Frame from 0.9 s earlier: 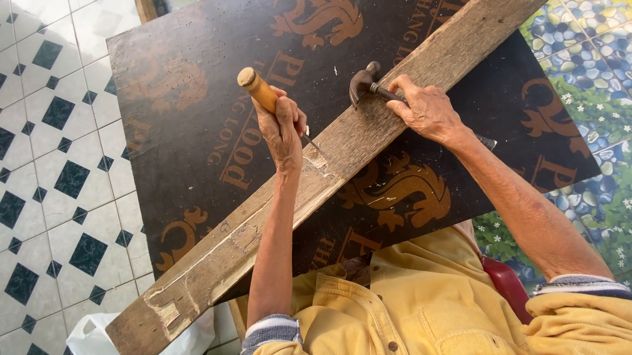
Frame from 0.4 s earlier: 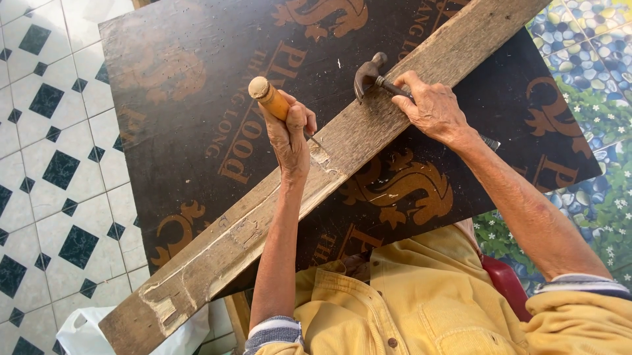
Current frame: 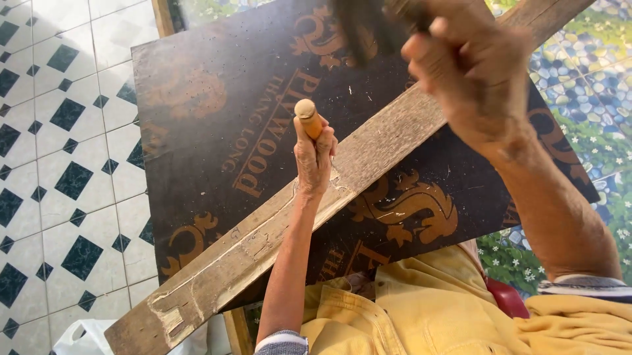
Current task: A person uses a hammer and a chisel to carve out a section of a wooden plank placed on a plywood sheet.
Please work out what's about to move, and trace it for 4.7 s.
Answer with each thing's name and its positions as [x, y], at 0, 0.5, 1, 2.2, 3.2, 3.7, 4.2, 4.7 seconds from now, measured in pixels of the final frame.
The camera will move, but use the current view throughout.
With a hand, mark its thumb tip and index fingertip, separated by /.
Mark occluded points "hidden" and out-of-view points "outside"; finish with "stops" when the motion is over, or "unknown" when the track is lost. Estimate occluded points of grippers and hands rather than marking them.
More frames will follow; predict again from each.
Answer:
claw hammer with black grip: [430, 35] [433, 35] [424, 93] [421, 114] stops
chisel with wooden handle: [314, 133] [326, 128] [328, 108] [265, 127] [270, 126] [267, 128] [265, 126] [263, 123]
left hand: [322, 125]/[319, 115] [343, 125]/[336, 122] [342, 100]/[334, 106] [243, 114]/[255, 110] [251, 111]/[261, 109] stops
right hand: [421, 44]/[419, 51] [411, 58]/[401, 29] [400, 88]/[401, 75] [336, 161]/[332, 153] [315, 168]/[314, 164] [317, 161]/[322, 160] [321, 157]/[325, 158] [323, 157]/[326, 156]

